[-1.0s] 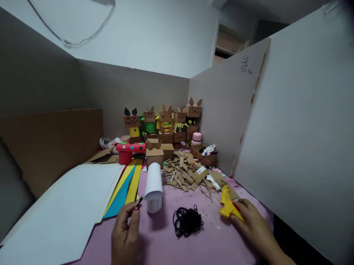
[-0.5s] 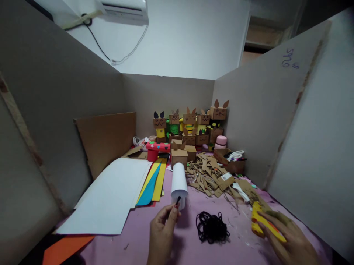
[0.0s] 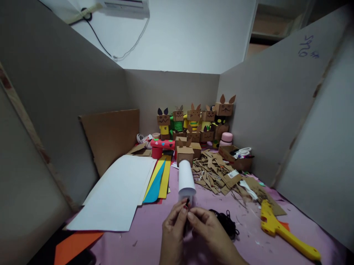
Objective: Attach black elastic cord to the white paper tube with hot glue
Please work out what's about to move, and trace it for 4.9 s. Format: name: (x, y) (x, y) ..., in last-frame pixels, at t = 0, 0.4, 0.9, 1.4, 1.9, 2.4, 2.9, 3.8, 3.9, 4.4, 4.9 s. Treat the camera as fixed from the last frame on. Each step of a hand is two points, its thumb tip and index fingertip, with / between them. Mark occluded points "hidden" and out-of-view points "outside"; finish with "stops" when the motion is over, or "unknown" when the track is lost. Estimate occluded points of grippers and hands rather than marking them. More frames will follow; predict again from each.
left hand: (186, 208)/(188, 202) (175, 204)/(176, 202) (178, 197)/(181, 187) (182, 195)/(185, 184) (183, 191)/(187, 184) (183, 189)/(188, 184) stops
right hand: (187, 214)/(184, 222) (189, 205)/(190, 214) (190, 197)/(188, 201) (190, 195)/(189, 199) (189, 193)/(188, 199) (189, 193)/(188, 199) (190, 194)/(188, 198) (191, 198)/(187, 203) (191, 199)/(186, 203) (187, 195)/(187, 205) (188, 193)/(186, 201)

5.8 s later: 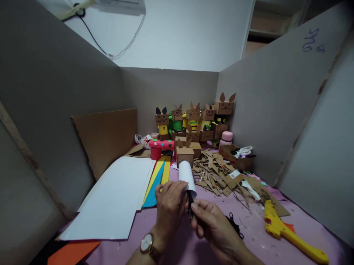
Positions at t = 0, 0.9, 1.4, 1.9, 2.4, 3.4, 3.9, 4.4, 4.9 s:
short bunch of black elastic cord strands: (190, 202) (187, 203) (185, 202) (186, 202) (188, 200) (188, 202) (185, 200) stops
left hand: (183, 191)/(188, 186) (182, 209)/(185, 205) (182, 214)/(184, 214) (179, 215)/(185, 217) (182, 214)/(185, 217) (179, 211)/(180, 208) (180, 210)/(182, 211) (172, 205)/(173, 201) (160, 198)/(161, 196)
right hand: (190, 202)/(188, 211) (196, 201)/(193, 205) (194, 203)/(194, 213) (194, 202)/(190, 211) (191, 202)/(190, 212) (193, 204)/(191, 210) (194, 205)/(192, 210) (200, 200)/(197, 202) (233, 186)/(229, 184)

